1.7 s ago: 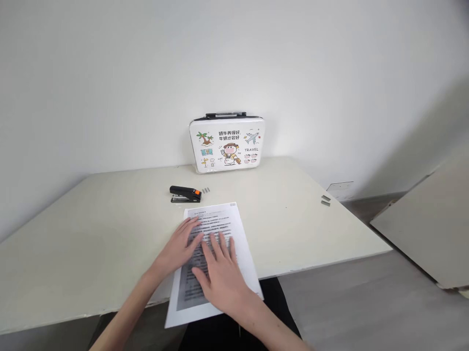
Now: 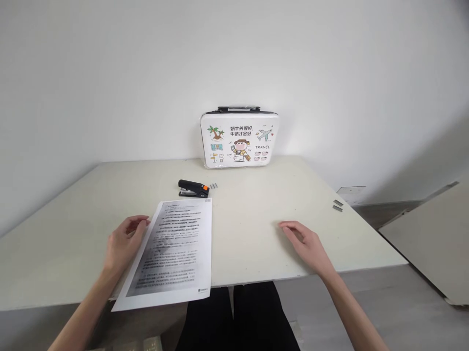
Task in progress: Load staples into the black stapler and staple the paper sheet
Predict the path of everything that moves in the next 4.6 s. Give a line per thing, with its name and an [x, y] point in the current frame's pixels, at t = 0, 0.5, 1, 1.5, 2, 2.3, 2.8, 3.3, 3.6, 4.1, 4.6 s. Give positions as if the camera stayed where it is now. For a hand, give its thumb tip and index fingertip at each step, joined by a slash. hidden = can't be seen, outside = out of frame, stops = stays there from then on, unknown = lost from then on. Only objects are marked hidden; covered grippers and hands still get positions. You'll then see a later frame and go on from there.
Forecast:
black stapler with orange button: [193, 188] [193, 188] [193, 188] [193, 188] [194, 189] [197, 186] [266, 237] stops
left hand: [147, 223]/[149, 220] [149, 226]/[152, 224] [152, 227]/[154, 224] [152, 226]/[154, 223] [194, 191]/[192, 184] [197, 188]/[194, 183] [265, 241]/[261, 233] [259, 245]/[247, 241] [252, 243]/[243, 241] [216, 197]/[214, 192] [211, 188]/[208, 184]
right hand: [286, 229]/[280, 229] [284, 229]/[279, 230] [285, 230]/[280, 230] [285, 231]/[281, 231] [286, 230]/[281, 231] [286, 230]/[281, 231] [290, 224]/[280, 230] [284, 228]/[277, 233] [274, 242]/[273, 230] stops

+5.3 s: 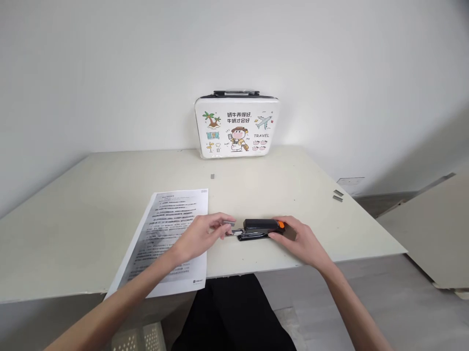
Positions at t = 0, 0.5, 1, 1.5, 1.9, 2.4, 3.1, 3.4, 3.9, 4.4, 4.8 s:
printed paper sheet: [168, 240] [168, 240] [168, 240] [168, 240] [168, 240] [168, 240] [168, 240] [181, 259] [201, 291] [211, 298] [211, 304]
strip of staples: [228, 222] [226, 230] [226, 231] [229, 232] hidden hidden hidden hidden hidden hidden hidden
left hand: [231, 226]/[236, 224] [224, 231]/[230, 231] [228, 232]/[229, 232] [235, 234]/[234, 233] [231, 240]/[231, 233] [248, 242]/[243, 233] [199, 193]/[196, 189] [207, 204]/[199, 200] [230, 231]/[220, 223] [234, 272]/[243, 244] [238, 281]/[245, 247]
right hand: [272, 232]/[271, 222] [272, 233]/[271, 222] [272, 233]/[271, 222] [272, 233]/[271, 223] [272, 233]/[271, 222] [273, 235]/[270, 224] [273, 234]/[270, 224] [273, 234]/[270, 224] [272, 234]/[270, 224] [270, 213]/[260, 214] [238, 207]/[236, 219]

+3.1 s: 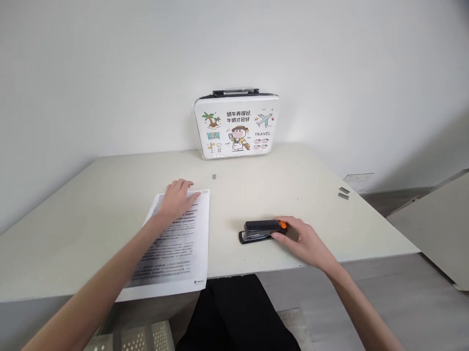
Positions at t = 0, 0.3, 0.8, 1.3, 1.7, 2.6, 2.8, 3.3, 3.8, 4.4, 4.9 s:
printed paper sheet: [170, 240] [183, 259] [201, 292] [208, 299] [208, 305] [211, 298] [211, 299] [211, 300] [212, 304] [195, 278] [193, 267]
black stapler with orange button: [263, 231] [263, 232] [264, 231] [263, 231] [258, 233] [255, 234] [255, 236] [255, 236] [269, 230] [262, 230] [281, 213]
left hand: [201, 194]/[197, 190] [208, 204]/[201, 201] [231, 231]/[221, 223] [235, 273]/[243, 244] [239, 282]/[246, 247] [241, 284]/[246, 250] [242, 285]/[247, 250] [242, 285]/[248, 250] [241, 283]/[248, 248] [218, 250]/[225, 226] [176, 274]/[184, 238]
right hand: [275, 233]/[272, 223] [274, 234]/[272, 224] [274, 234]/[272, 224] [271, 212]/[261, 213] [237, 207]/[237, 219] [234, 209]/[236, 218] [234, 210]/[236, 219] [234, 211]/[237, 220] [230, 216]/[235, 208] [263, 235]/[265, 227] [283, 217]/[286, 218]

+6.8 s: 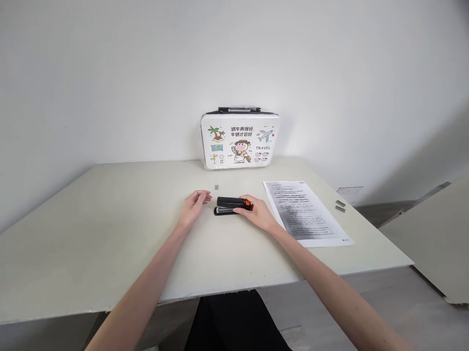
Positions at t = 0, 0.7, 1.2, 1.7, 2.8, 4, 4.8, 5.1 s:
black stapler with orange button: [234, 206] [234, 206] [234, 206] [234, 203] [237, 202] [214, 201] [193, 184] [193, 184]
strip of staples: hidden hidden hidden hidden [202, 206] [182, 206] [204, 201] [251, 197]
left hand: [207, 191]/[210, 196] [196, 191]/[200, 193] [191, 189]/[201, 194] [192, 189]/[208, 192] [201, 195]/[210, 196] [183, 196]/[182, 196] [197, 192]/[211, 193] [197, 190]/[208, 192]
right hand: [235, 209]/[238, 204] [248, 198]/[244, 201] [244, 202]/[241, 203] [240, 212]/[240, 206] [248, 209]/[246, 207] [217, 206]/[222, 201] [202, 206]/[205, 206] [252, 203]/[253, 202]

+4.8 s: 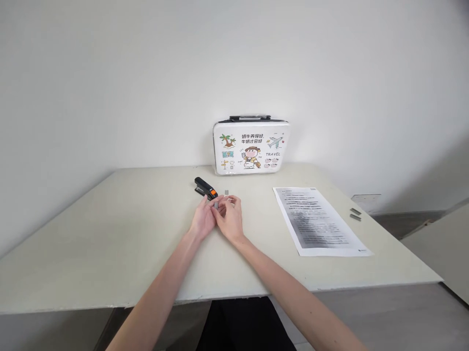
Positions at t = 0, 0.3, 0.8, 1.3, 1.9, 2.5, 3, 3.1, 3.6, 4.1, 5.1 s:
printed paper sheet: [314, 219] [314, 219] [314, 219] [314, 219] [314, 219] [315, 217] [289, 236] [279, 242] [206, 256] [198, 253] [198, 259]
strip of staples: [217, 204] [261, 202] [354, 219] [355, 217] [353, 221] stops
left hand: [210, 195]/[223, 196] [210, 193]/[220, 195] [217, 199]/[221, 197] [218, 199]/[221, 198] [225, 201]/[215, 211] [234, 215]/[221, 219] [238, 214]/[231, 220] [243, 217]/[239, 218] [222, 235]/[215, 217] [194, 227]/[192, 214] [180, 230]/[178, 218]
right hand: [214, 209]/[217, 209] [264, 207]/[264, 206] [348, 222]/[366, 234] [352, 219]/[366, 232] [363, 233]/[365, 238] [341, 245]/[333, 223] [321, 263]/[312, 236] [306, 273]/[296, 243] [274, 261]/[265, 239] [286, 245]/[281, 237] [291, 244]/[285, 244]

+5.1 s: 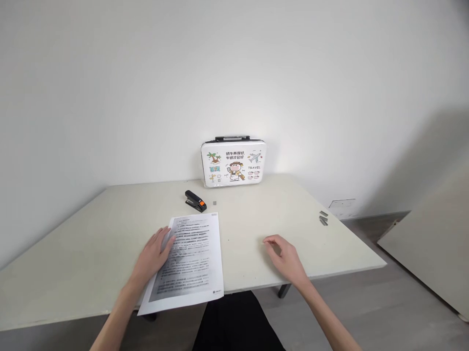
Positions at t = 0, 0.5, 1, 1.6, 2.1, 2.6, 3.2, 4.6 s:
black stapler with orange button: [196, 201] [196, 201] [196, 201] [196, 201] [196, 201] [196, 201] [200, 208] [263, 239]
right hand: [267, 243]/[264, 245] [269, 245]/[265, 246] [269, 245]/[265, 246] [270, 249]/[267, 250] [252, 246]/[247, 243] [207, 218]/[205, 207] [205, 212]/[207, 206] [279, 233]/[273, 237]

